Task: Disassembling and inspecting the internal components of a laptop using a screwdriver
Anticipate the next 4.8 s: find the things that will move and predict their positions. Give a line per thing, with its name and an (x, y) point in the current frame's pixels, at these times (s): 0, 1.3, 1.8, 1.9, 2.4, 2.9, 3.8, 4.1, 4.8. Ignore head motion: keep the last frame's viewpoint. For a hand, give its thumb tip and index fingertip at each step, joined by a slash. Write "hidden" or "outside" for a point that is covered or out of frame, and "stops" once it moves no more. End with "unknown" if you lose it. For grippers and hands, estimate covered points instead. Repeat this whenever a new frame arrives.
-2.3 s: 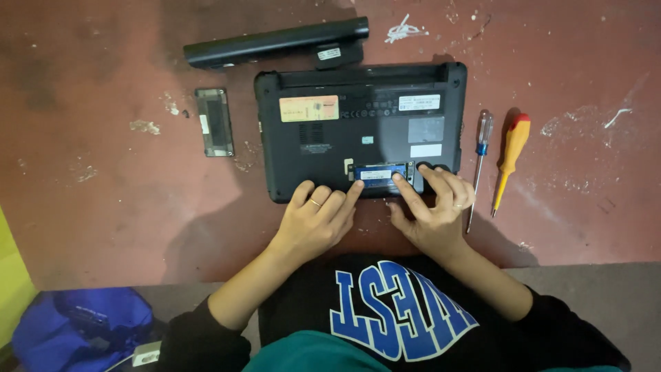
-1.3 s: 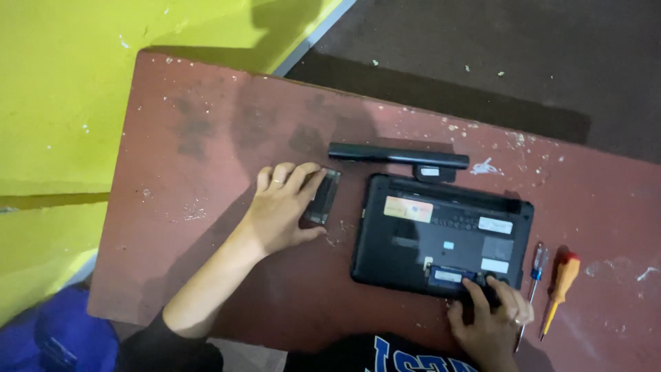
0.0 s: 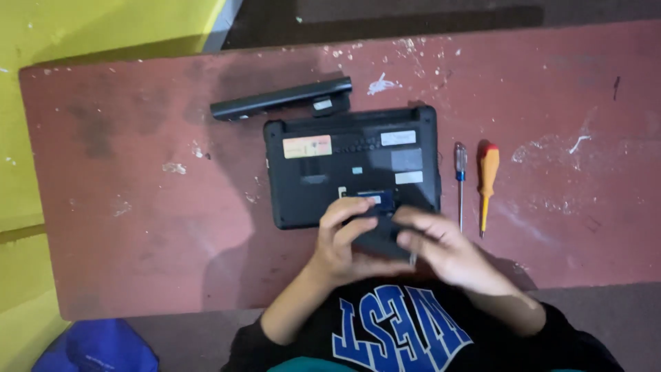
black memory compartment cover: (382, 238) (376, 218) (368, 208) (369, 209) (378, 206) (395, 200) (390, 210) stops
yellow screwdriver with red cap: (487, 183) (487, 183) (487, 183) (487, 183) (487, 183) (491, 183) (427, 200) (423, 199) (430, 203)
left hand: (411, 264)/(373, 221) (355, 222)/(361, 216) (345, 201)/(348, 196) (349, 201)/(351, 195) (374, 214)/(370, 194) (378, 213)/(398, 196) (383, 212)/(398, 193) (377, 213)/(395, 196) (423, 210)/(437, 190)
right hand: (400, 238)/(386, 225) (396, 217)/(391, 211) (391, 195)/(385, 195) (395, 192)/(385, 194) (391, 197)/(383, 186) (483, 172)/(494, 139) (413, 210)/(441, 196) (435, 218)/(444, 204) (424, 245)/(417, 179)

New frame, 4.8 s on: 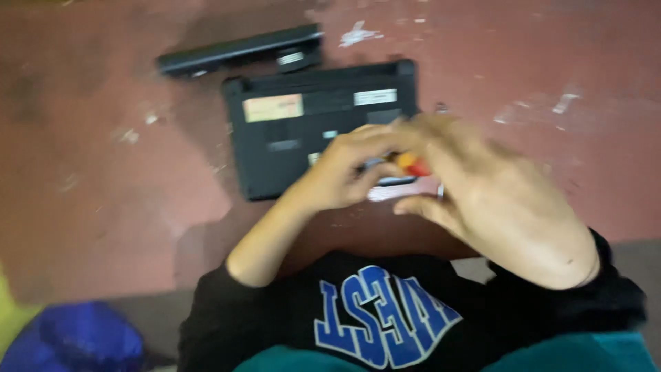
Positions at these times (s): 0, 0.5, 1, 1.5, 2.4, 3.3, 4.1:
yellow screwdriver with red cap: (409, 163) (401, 166) (402, 166) (393, 160) (391, 161) (315, 167) (324, 161)
left hand: (401, 171)/(417, 148) (400, 177)/(404, 154) (395, 168)/(408, 169) (392, 168)/(391, 151) (308, 174)/(306, 161) (300, 172)/(298, 163) (312, 169)/(310, 160)
right hand: (401, 209)/(393, 134) (371, 151)/(435, 185) (403, 179)/(399, 162) (377, 192)/(402, 111) (395, 177)/(394, 154) (328, 198)/(321, 176) (298, 161)/(355, 175)

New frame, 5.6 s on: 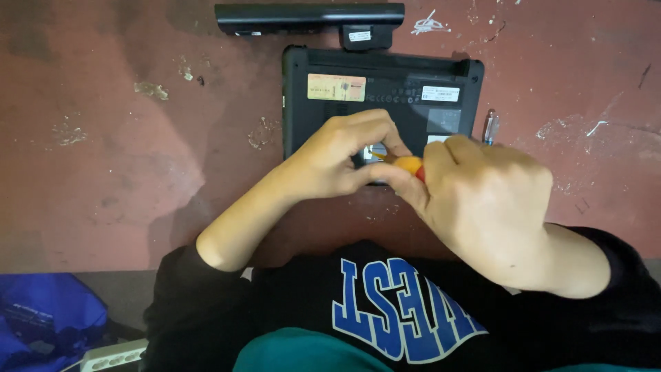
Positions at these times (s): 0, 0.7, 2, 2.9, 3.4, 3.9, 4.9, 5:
yellow screwdriver with red cap: (407, 165) (427, 166) (541, 130) (511, 140) (506, 142) (500, 150) (504, 161) (500, 158)
left hand: (403, 176)/(401, 159) (413, 167)/(419, 158) (424, 177)/(429, 157) (428, 188)/(447, 146) (395, 186)/(390, 144) (397, 220)/(422, 183) (186, 85)/(161, 58) (182, 73)/(173, 61)
right hand: (373, 173)/(451, 186) (393, 163)/(462, 187) (597, 83)/(571, 92) (520, 92)/(515, 96) (517, 91)/(514, 96) (516, 91)/(517, 92) (533, 92)/(525, 97) (529, 91)/(520, 95)

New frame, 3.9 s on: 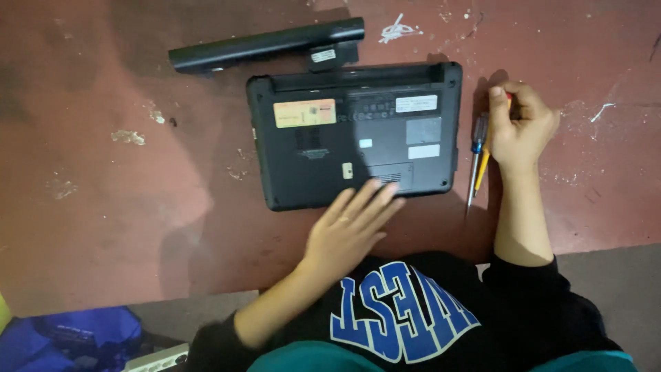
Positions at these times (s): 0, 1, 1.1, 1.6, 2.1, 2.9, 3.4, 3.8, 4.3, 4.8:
yellow screwdriver with red cap: (486, 153) (497, 158) (491, 157) (479, 160) (477, 150) (529, 145) (546, 175) (546, 252) (531, 252) (540, 227)
small black screw: hidden hidden hidden hidden hidden (346, 145) (376, 184) (402, 221) (406, 217) (466, 195)
left hand: (384, 235)/(402, 200) (150, 137)/(120, 117) (143, 126)/(132, 118) (156, 127)/(156, 115) (197, 147)/(186, 136) (340, 150)/(344, 146) (368, 185)/(363, 173) (396, 219)/(389, 214) (395, 210)/(389, 205) (426, 206)/(439, 184)
right hand: (497, 89)/(499, 90) (521, 84)/(513, 89) (515, 84)/(506, 89) (499, 89)/(493, 95) (492, 87)/(493, 88) (572, 101)/(545, 105) (542, 182)/(605, 141) (545, 244)/(640, 263) (517, 245)/(611, 277) (521, 216)/(586, 239)

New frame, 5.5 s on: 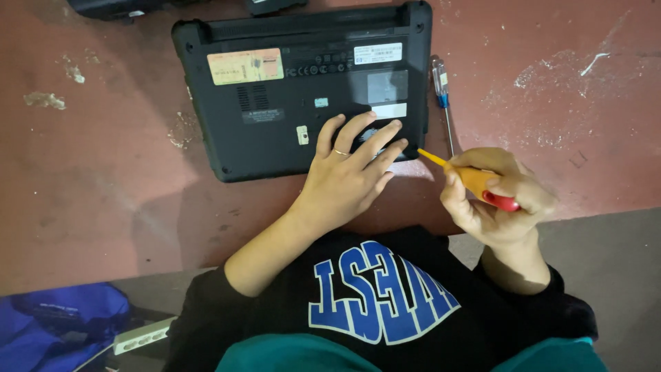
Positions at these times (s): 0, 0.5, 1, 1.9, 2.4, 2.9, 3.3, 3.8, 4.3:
yellow screwdriver with red cap: (468, 177) (440, 183) (444, 200) (463, 186) (468, 185) (462, 172) (461, 178) (453, 177) (459, 173)
left hand: (390, 169)/(403, 142) (386, 161)/(399, 142) (388, 185)/(404, 166) (412, 175)/(459, 136) (459, 182)/(458, 167) (457, 187)/(458, 163) (454, 218)/(498, 133) (439, 195)/(485, 142) (445, 176)/(469, 162)
right hand: (449, 177)/(495, 187) (450, 210)/(453, 177) (424, 172)/(476, 201) (446, 194)/(465, 176) (488, 213)/(471, 159) (441, 210)/(519, 155) (440, 190)/(491, 162) (443, 204)/(476, 171) (494, 202)/(450, 183)

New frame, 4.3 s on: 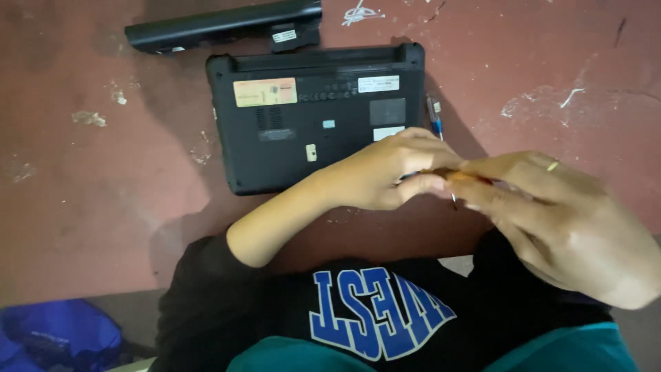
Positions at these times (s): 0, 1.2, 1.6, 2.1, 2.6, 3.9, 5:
yellow screwdriver with red cap: (458, 178) (454, 181) (446, 185) (441, 185) (446, 180) (393, 188) (370, 196)
small black screw: hidden hidden hidden hidden hidden (287, 147) (273, 154)
left hand: (445, 183)/(467, 173) (445, 179)/(467, 177) (423, 220)/(456, 164) (441, 197)/(470, 183) (315, 128)/(325, 114) (276, 141)/(282, 145) (266, 157)/(262, 146)
right hand: (491, 205)/(449, 185) (468, 199)/(451, 178) (441, 187)/(488, 207) (478, 213)/(442, 183) (492, 216)/(445, 193) (401, 201)/(430, 199) (377, 217)/(403, 216)

